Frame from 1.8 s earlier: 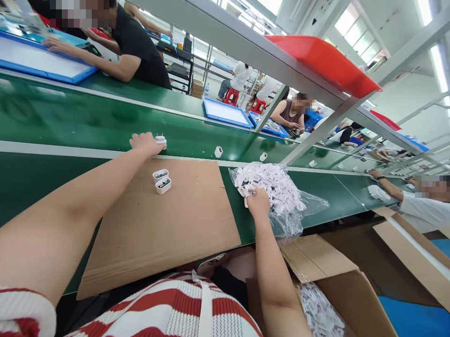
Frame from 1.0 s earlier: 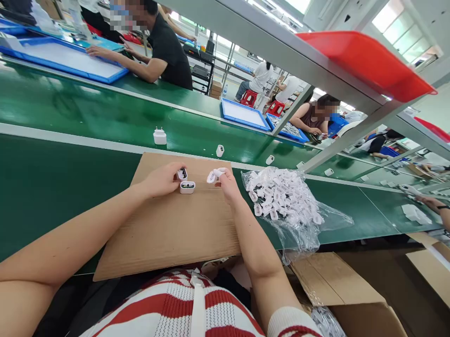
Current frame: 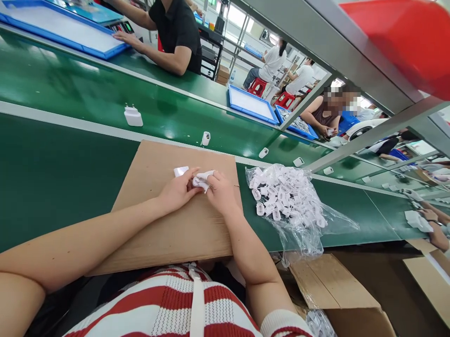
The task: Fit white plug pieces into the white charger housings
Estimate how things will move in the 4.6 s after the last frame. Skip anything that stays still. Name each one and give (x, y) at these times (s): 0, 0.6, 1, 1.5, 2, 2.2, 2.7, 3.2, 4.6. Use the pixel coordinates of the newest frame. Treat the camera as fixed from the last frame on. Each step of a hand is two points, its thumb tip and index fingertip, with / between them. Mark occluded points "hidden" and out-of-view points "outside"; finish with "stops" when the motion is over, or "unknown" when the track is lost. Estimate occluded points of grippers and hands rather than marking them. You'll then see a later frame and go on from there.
white charger housing: (198, 183) (202, 178) (173, 127) (154, 123) (154, 123) (154, 123) (154, 123) (154, 123) hidden
white charger housing: (205, 139) (205, 139) (205, 139) (189, 137) (208, 195) (210, 194) (208, 192) (210, 192) (155, 125)
white charger housing: (264, 153) (264, 153) (264, 153) (264, 153) (264, 153) (264, 153) (264, 153) (264, 153) (213, 149)
white plug piece: (200, 179) (203, 175) (172, 121) (158, 118) (140, 115) (140, 115) (140, 115) (140, 115) hidden
white plug piece: hidden hidden hidden (256, 197) (235, 192) (223, 191) (213, 186) (209, 185) (154, 117)
left hand: (201, 187)/(200, 170) (202, 176)/(196, 177) (182, 130)/(169, 124) (191, 134)/(186, 130) (212, 196)/(211, 186) (215, 195)/(215, 188) (215, 196)/(215, 185) (209, 193)/(201, 194) (209, 155)/(206, 146)
right hand: (209, 185)/(200, 184) (219, 179)/(216, 167) (264, 207)/(260, 198) (254, 190)/(252, 189) (229, 190)/(234, 184) (221, 189)/(223, 187) (218, 190)/(209, 182) (213, 191)/(207, 187) (258, 199)/(264, 193)

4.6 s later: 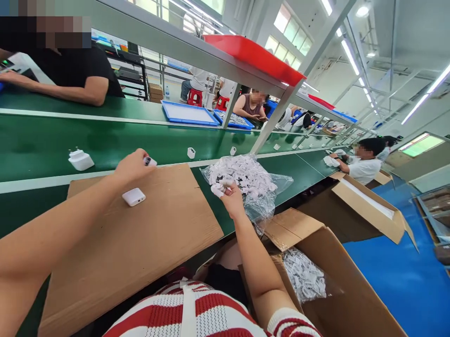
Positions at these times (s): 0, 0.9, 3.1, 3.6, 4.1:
white charger housing: (150, 162) (163, 201) hidden hidden hidden
white charger housing: (191, 153) (191, 153) hidden hidden (193, 207)
white plug piece: (219, 189) (177, 198) hidden hidden hidden
white plug piece: hidden hidden (214, 186) (209, 185) (195, 198)
left hand: (157, 170)/(152, 164) (179, 206)/(179, 199) unknown
right hand: (214, 190)/(218, 183) (185, 200)/(176, 200) (216, 191)/(214, 185) (212, 190)/(210, 186) (193, 200)/(191, 196)

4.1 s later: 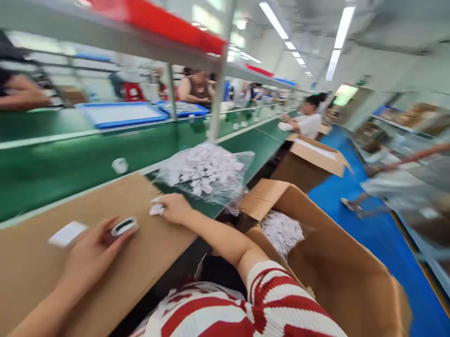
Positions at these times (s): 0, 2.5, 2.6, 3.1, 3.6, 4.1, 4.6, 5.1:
white charger housing: (120, 166) hidden hidden hidden (119, 242) (123, 238) stops
white plug piece: hidden hidden (173, 185) (154, 212) (157, 211) (132, 225) (151, 219) (124, 234)
right hand: (154, 211)/(150, 208) (182, 181)/(178, 175) (172, 190)/(168, 185) (151, 216)/(157, 214) (145, 218)/(150, 212) (123, 230)/(129, 221) (144, 225)/(142, 216) (128, 232)/(114, 232)

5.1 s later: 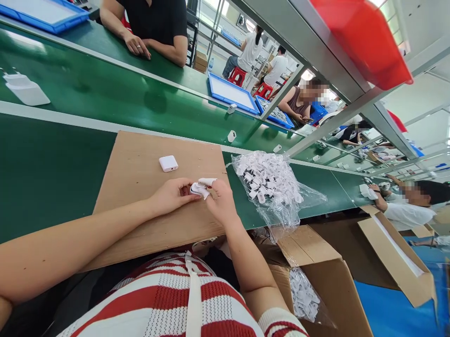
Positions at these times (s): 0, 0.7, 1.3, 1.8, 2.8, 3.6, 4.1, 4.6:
white charger housing: (197, 190) (197, 189) (177, 152) (160, 121) stops
white charger housing: (231, 136) (231, 136) (231, 136) (221, 149) (193, 183) (190, 171) (163, 145) (127, 112)
white plug piece: (200, 188) (199, 187) (177, 148) (158, 114) stops
white plug piece: hidden hidden hidden hidden (199, 183) (190, 167) (161, 140) (124, 104)
left hand: (202, 195)/(199, 189) (200, 193)/(191, 193) unknown
right hand: (204, 189)/(197, 182) (203, 187)/(201, 180) (252, 187)/(251, 179) (254, 183)/(252, 177) (207, 186)/(198, 183) (223, 179)/(222, 172) (254, 185)/(252, 180) (226, 180)/(228, 170)

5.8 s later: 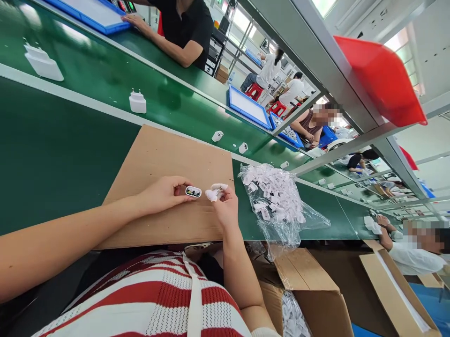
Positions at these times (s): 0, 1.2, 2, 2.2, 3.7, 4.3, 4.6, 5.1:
white charger housing: (193, 192) (197, 192) (195, 192) (194, 189) (110, 89) hidden hidden hidden
white charger housing: (217, 136) (217, 136) (217, 136) (217, 136) (186, 119) hidden hidden hidden
white charger housing: (243, 148) (243, 148) (243, 148) (243, 148) (189, 123) (231, 138) hidden hidden
white charger housing: (284, 165) (284, 165) (284, 165) (284, 165) (284, 165) (284, 165) (270, 145) (264, 172)
white plug piece: (212, 195) (203, 191) (197, 188) (196, 186) (107, 78) hidden hidden hidden
left hand: (196, 196)/(194, 191) (198, 196)/(198, 190) (195, 195)/(194, 192) (196, 196)/(191, 195) (190, 130)/(187, 113) (231, 145)/(232, 133) (240, 149)/(240, 137) (221, 164)/(217, 152)
right hand: (206, 191)/(211, 186) (208, 192)/(202, 184) (206, 196)/(196, 190) (203, 194)/(196, 187) (252, 200)/(249, 193) (250, 200)/(248, 193) (250, 199)/(248, 193) (255, 198)/(252, 192)

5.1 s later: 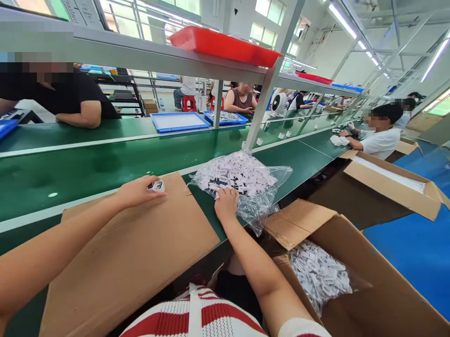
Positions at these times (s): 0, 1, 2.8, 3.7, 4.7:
white charger housing: hidden (123, 217) (123, 217) (159, 216) (162, 215)
white charger housing: (158, 186) (145, 239) hidden (61, 195) (61, 195)
white plug piece: hidden (173, 216) hidden (55, 190) (55, 190)
white plug piece: hidden hidden (227, 199) (178, 209) (164, 211)
left hand: (165, 191)/(160, 183) (174, 228)/(167, 223) unknown
right hand: (220, 196)/(216, 191) (176, 213)/(179, 207) (230, 203)/(225, 198) (172, 208)/(175, 203) (174, 211)/(163, 214)

